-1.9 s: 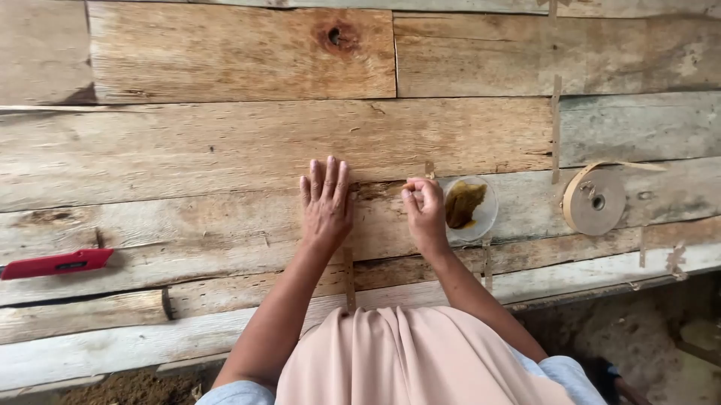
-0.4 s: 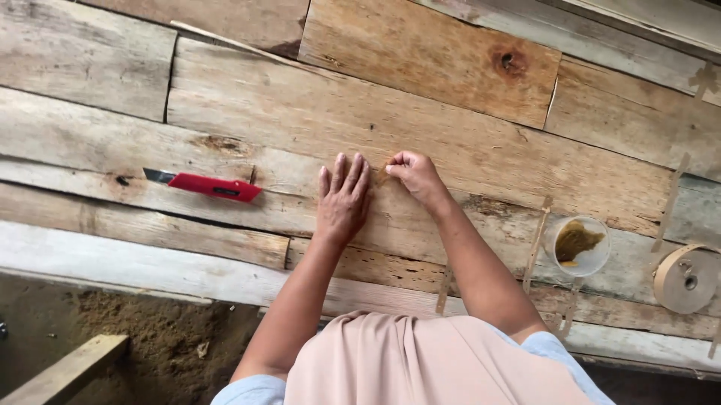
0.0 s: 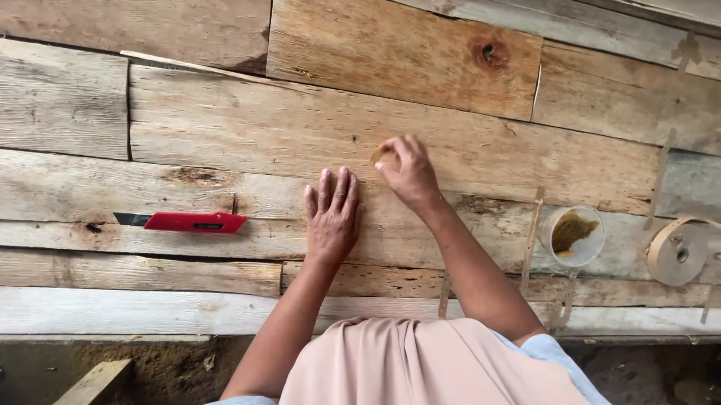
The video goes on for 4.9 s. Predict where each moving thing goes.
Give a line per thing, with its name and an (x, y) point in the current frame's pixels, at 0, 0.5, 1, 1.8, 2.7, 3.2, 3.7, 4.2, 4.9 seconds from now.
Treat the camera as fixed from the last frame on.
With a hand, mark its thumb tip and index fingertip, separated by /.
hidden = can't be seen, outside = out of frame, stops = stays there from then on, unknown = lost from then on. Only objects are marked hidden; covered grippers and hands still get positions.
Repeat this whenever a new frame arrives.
short piece of brown paper tape: (379, 153) (384, 84) (387, 80) (386, 89) (380, 186) (381, 185) (378, 186) (377, 181) hidden
left hand: (360, 206)/(356, 177) (362, 201)/(358, 174) (364, 200)/(359, 172) (366, 202)/(361, 175) (363, 217)/(379, 191) (362, 219)/(378, 194) (362, 219)/(377, 192) (363, 211)/(361, 184) (372, 205)/(358, 190)
right hand: (382, 168)/(386, 150) (382, 103)/(387, 79) (383, 105)/(393, 73) (387, 88)/(394, 76) (384, 191)/(386, 185) (386, 174)/(395, 161) (371, 172)/(388, 156) (368, 179)/(389, 154) (363, 134)/(361, 111)

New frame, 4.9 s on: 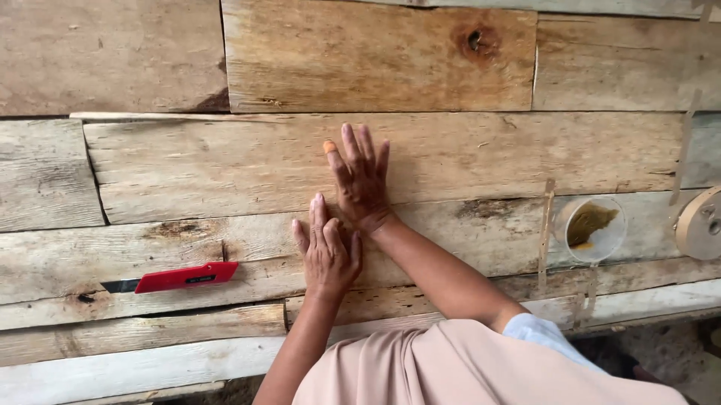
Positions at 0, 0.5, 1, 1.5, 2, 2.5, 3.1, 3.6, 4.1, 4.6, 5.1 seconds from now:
roll of brown paper tape: (703, 225) (703, 225) (703, 225) (692, 241) (715, 278) (681, 389) outside outside outside outside outside
left hand: (357, 232)/(339, 221) (354, 235)/(336, 223) (560, 323)/(573, 311) (641, 293)/(644, 282) (680, 268)/(668, 257) (629, 380)/(616, 331) outside/(488, 359) outside/(547, 385) outside/(496, 357) outside/(577, 390) outside/(549, 394)
right hand: (334, 162)/(326, 140) (409, 221)/(413, 204) (633, 284)/(646, 273) (643, 239)/(683, 231) (659, 281)/(713, 282) outside/(689, 355) outside outside/(560, 349) (720, 319)/outside (612, 397)/(561, 342) (660, 348)/(647, 338)

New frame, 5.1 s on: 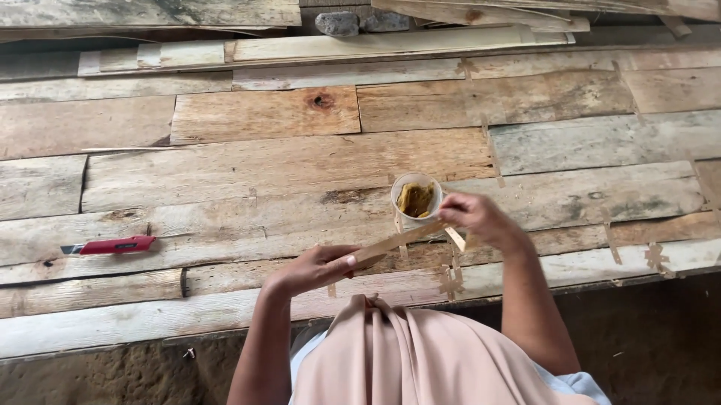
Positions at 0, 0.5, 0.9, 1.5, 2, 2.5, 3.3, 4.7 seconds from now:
roll of brown paper tape: (358, 259) (343, 250) (313, 243) (269, 217) (229, 204) (241, 204) stops
long strip of perforated brown tape: hidden hidden hidden (397, 219) (354, 236) (416, 215) (399, 193) (444, 177)
left hand: (358, 260)/(366, 254) (362, 255)/(361, 250) (330, 237)/(336, 242) (262, 213)/(278, 221) (294, 214)/(278, 196) (389, 233)/(394, 233) (359, 228)/(371, 241) (372, 221)/(373, 236)
right hand: (441, 213)/(439, 216) (362, 241)/(363, 242) (339, 246)/(343, 248) (314, 197)/(314, 205) (409, 164)/(383, 171) (429, 179)/(439, 169) (435, 153)/(431, 146) (393, 200)/(387, 188)

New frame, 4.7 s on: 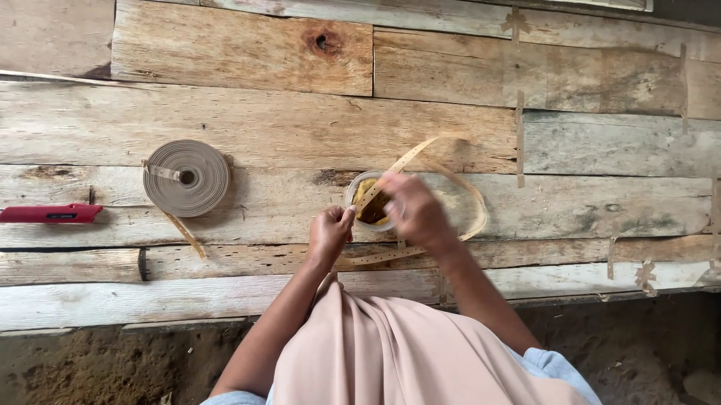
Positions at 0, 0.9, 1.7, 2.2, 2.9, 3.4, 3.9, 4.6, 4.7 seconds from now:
long strip of perforated brown tape: (460, 180) (459, 188) (461, 216) (398, 280) (298, 280) (306, 296) (356, 289) (301, 258) (306, 249)
left hand: (356, 210)/(355, 229) (362, 211)/(360, 224) (355, 246)/(351, 267) (315, 268)/(313, 293) (244, 228)/(252, 245) (242, 231)/(255, 245) (293, 255)/(303, 258) (375, 117)/(379, 113) (391, 94)/(389, 92)
right hand: (387, 203)/(382, 188) (405, 173)/(386, 155) (384, 233)/(358, 200) (379, 229)/(362, 195) (371, 225)/(356, 191) (353, 212)/(356, 197) (377, 208)/(365, 197) (399, 157)/(382, 142) (385, 142)/(377, 127)

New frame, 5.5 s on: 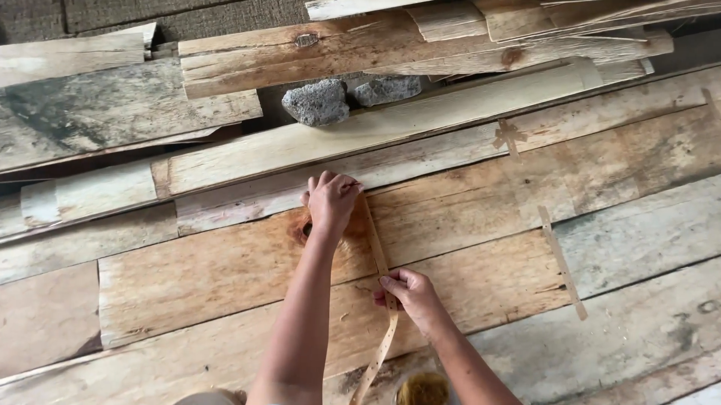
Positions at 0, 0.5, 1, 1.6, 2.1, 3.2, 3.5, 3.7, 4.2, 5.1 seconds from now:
long strip of perforated brown tape: (386, 337) (390, 324) (389, 325) (391, 329) (393, 331) (397, 340) (396, 344) (397, 347) (390, 362) (404, 314)
left hand: (363, 187)/(354, 189) (357, 182)/(344, 174) (368, 197)/(365, 180) (375, 212)/(367, 178) (382, 227)/(374, 191) (393, 257)/(385, 226) (392, 262)/(382, 225) (395, 268)/(383, 224) (396, 282)/(383, 223) (397, 284)/(383, 222)
right hand: (384, 281)/(381, 285) (380, 279)/(377, 279) (380, 278)/(376, 278) (382, 282)/(379, 284) (385, 278)/(383, 282) (394, 277)/(396, 292) (392, 286)/(393, 300) (391, 291)/(392, 302) (393, 286)/(393, 302) (368, 202)/(401, 181)

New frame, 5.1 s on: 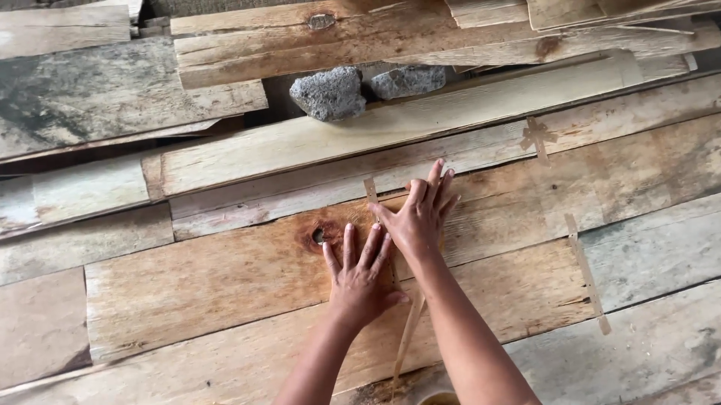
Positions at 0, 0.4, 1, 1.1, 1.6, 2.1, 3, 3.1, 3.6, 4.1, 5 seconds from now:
long strip of perforated brown tape: (408, 332) (408, 332) (408, 332) (408, 332) (408, 332) (408, 332) (401, 288) (397, 286) outside outside outside
medium piece of perforated brown tape: (380, 227) (379, 222) (377, 217) (377, 218) (381, 229) (380, 227) (363, 262) stops
left hand: (404, 301)/(390, 234) (409, 302)/(385, 234) (409, 300)/(385, 233) (409, 301)/(385, 234) (404, 305)/(377, 232) (398, 306)/(381, 229) (396, 314)/(391, 286) (403, 326)/(401, 303) outside outside outside
right hand: (373, 209)/(410, 188) (360, 190)/(403, 164) (362, 188)/(402, 159) (364, 191)/(400, 163) (385, 242)/(406, 211) (397, 280)/(414, 246) (412, 252)/(429, 238) (405, 261)/(410, 255) outside outside/(530, 387) outside

